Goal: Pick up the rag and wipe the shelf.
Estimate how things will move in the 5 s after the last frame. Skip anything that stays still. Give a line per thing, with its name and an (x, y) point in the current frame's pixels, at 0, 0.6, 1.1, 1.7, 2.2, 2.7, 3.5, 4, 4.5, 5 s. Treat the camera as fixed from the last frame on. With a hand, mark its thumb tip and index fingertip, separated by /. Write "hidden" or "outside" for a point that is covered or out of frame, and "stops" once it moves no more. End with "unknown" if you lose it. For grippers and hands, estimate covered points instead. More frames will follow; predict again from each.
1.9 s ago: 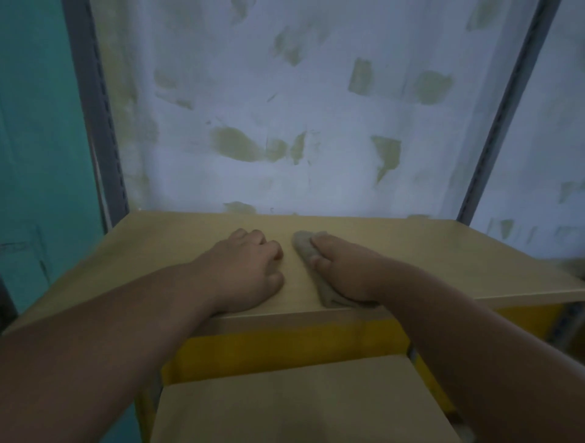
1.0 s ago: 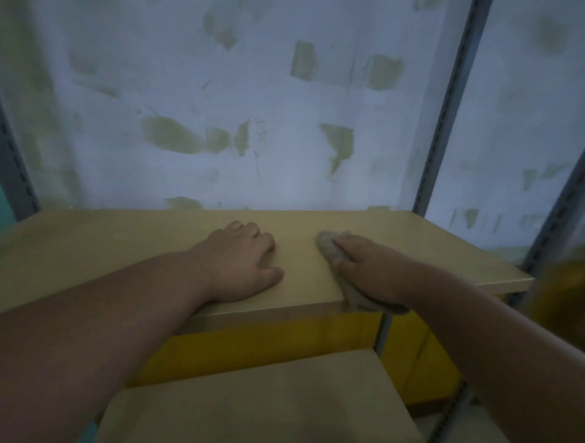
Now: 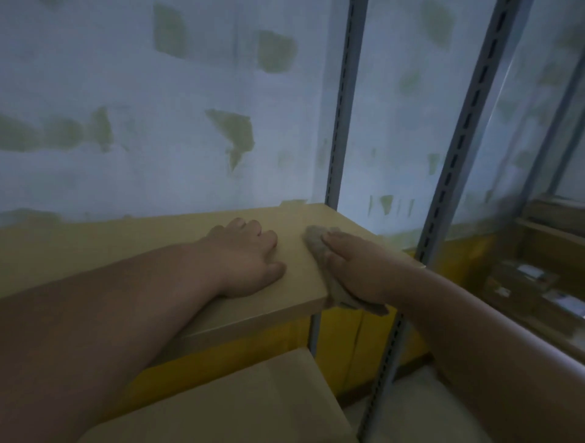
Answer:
grey-brown rag: (333, 270) (357, 254) (381, 277) (402, 371) (366, 421) (334, 400) (317, 387) (292, 365) (302, 361) (274, 373)
left hand: (287, 259)/(273, 243) (299, 260)/(285, 248) (297, 272)/(289, 260) (317, 394)/(326, 373) outside/(309, 434) outside outside/(259, 436) outside/(246, 428) outside/(247, 425) outside/(242, 429)
right hand: (323, 244)/(323, 238) (363, 245)/(361, 234) (399, 268)/(397, 264) (427, 358)/(412, 366) (386, 403)/(370, 397) (327, 407)/(334, 404) (314, 396)/(317, 373) (292, 377)/(289, 353) (304, 373)/(303, 355) (277, 384)/(265, 365)

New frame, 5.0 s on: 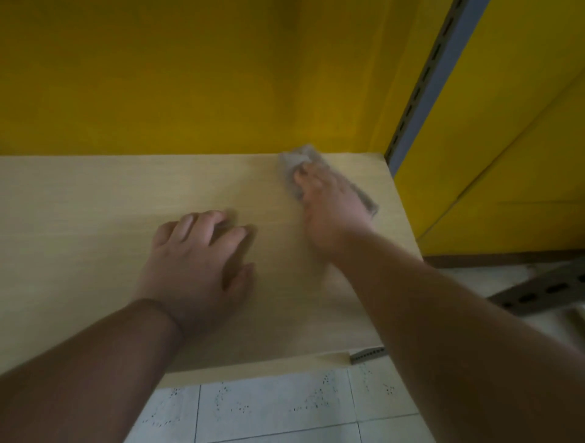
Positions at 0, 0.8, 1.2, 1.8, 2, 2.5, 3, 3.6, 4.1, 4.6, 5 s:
grey-brown rag: (314, 174) (310, 230) (229, 300) (201, 174) (199, 285) (164, 184) (140, 305) (119, 183) (65, 297) outside (48, 161)
left hand: (246, 267)/(236, 236) (239, 266)/(236, 238) (156, 289)/(169, 246) (141, 292)/(132, 252) (133, 293)/(128, 253) (117, 291)/(115, 248) outside/(28, 276) outside/(14, 275) outside outside outside
right hand: (314, 193)/(301, 159) (309, 255)/(305, 219) (237, 343)/(223, 301) (203, 191)/(193, 160) (223, 338)/(195, 295) (168, 206)/(161, 175) (131, 347)/(139, 283) (107, 214)/(129, 170) (73, 339)/(77, 292) outside (37, 180)/(61, 148)

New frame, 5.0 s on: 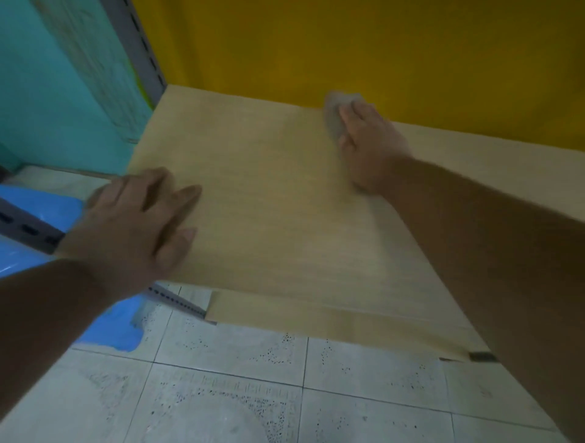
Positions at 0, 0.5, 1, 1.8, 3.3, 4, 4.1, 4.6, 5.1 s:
grey-brown rag: (346, 118) (258, 241) (195, 181) (161, 174) (238, 391) (242, 302) (231, 304) (219, 307) (217, 307)
left hand: (188, 229)/(186, 189) (183, 229)/(183, 190) (181, 234)/(165, 198) (173, 274)/(167, 242) (205, 428)/(210, 382) (228, 338)/(225, 313) (218, 347)/(218, 318) (210, 346)/(208, 317) (204, 354)/(207, 328)
right hand: (343, 134)/(347, 108) (278, 280)/(261, 238) (198, 206)/(193, 165) (180, 194)/(156, 166) (268, 373)/(254, 349) (247, 309)/(244, 292) (231, 320)/(227, 302) (216, 320)/(215, 298) (218, 324)/(213, 298)

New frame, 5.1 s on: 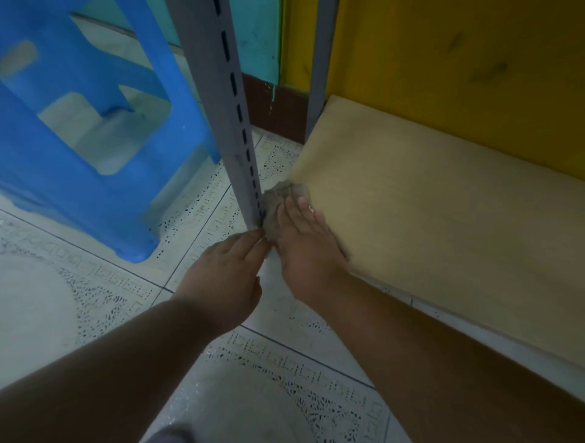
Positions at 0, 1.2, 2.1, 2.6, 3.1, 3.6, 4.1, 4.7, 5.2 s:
grey-brown rag: (287, 214) (334, 141) (331, 119) (350, 109) (402, 131) (389, 172) (460, 178) (458, 147) (431, 233)
left hand: (250, 291)/(263, 247) (319, 235)/(321, 212) (326, 209)/(322, 192) (327, 209)/(321, 193) (325, 207)/(321, 193) (328, 207)/(321, 187) (369, 220)/(369, 196) (371, 227)/(366, 210) (374, 236)/(371, 222)
right hand: (283, 245)/(285, 197) (341, 148)/(336, 124) (346, 131)/(351, 110) (353, 132)/(357, 107) (398, 153)/(408, 134) (393, 201)/(393, 175) (452, 207)/(461, 180) (460, 166)/(468, 145) (438, 269)/(447, 232)

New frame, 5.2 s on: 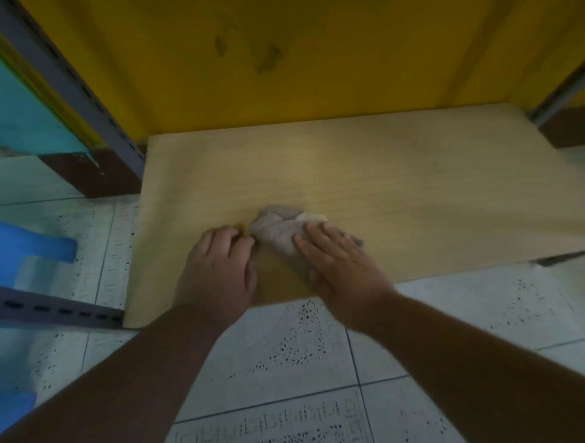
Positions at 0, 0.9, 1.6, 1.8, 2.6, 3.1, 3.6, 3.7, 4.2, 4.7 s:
grey-brown rag: (291, 233) (326, 145) (354, 136) (419, 140) (458, 213) (493, 205) (584, 197) outside (552, 152) (530, 137)
left hand: (247, 262)/(243, 246) (315, 243)/(312, 221) (318, 244)/(312, 221) (324, 246)/(314, 219) (418, 236)/(401, 210) (427, 239)/(415, 218) (479, 233)/(457, 204) (473, 230)/(445, 205) (456, 226)/(437, 208) (452, 228)/(436, 202)
right hand: (312, 263)/(303, 224) (336, 164)/(329, 139) (358, 155)/(358, 133) (419, 158)/(427, 142) (467, 234)/(476, 201) (493, 227)/(507, 201) (578, 238)/outside (572, 231)/outside (544, 177)/(564, 149) (511, 164)/(536, 131)

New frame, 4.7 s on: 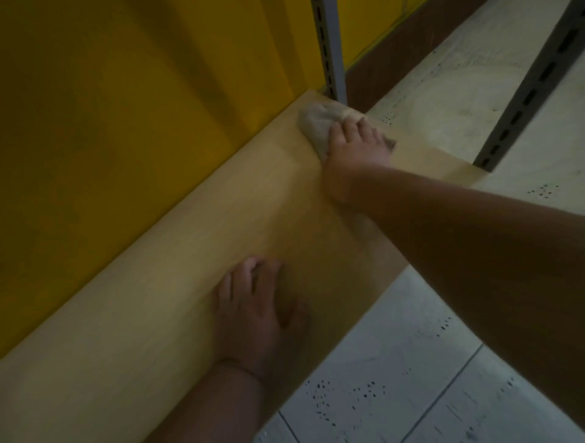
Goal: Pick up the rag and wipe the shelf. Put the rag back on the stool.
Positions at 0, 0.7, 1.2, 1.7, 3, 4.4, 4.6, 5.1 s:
grey-brown rag: (331, 128) (273, 147) (305, 103) (212, 259) hidden hidden hidden hidden
left hand: (300, 298)/(277, 268) (290, 259)/(270, 233) (290, 261)/(270, 231) (200, 359)/(190, 328) unknown
right hand: (334, 164)/(334, 116) (286, 179)/(273, 141) (297, 138)/(294, 104) (233, 281)/(209, 262) unknown

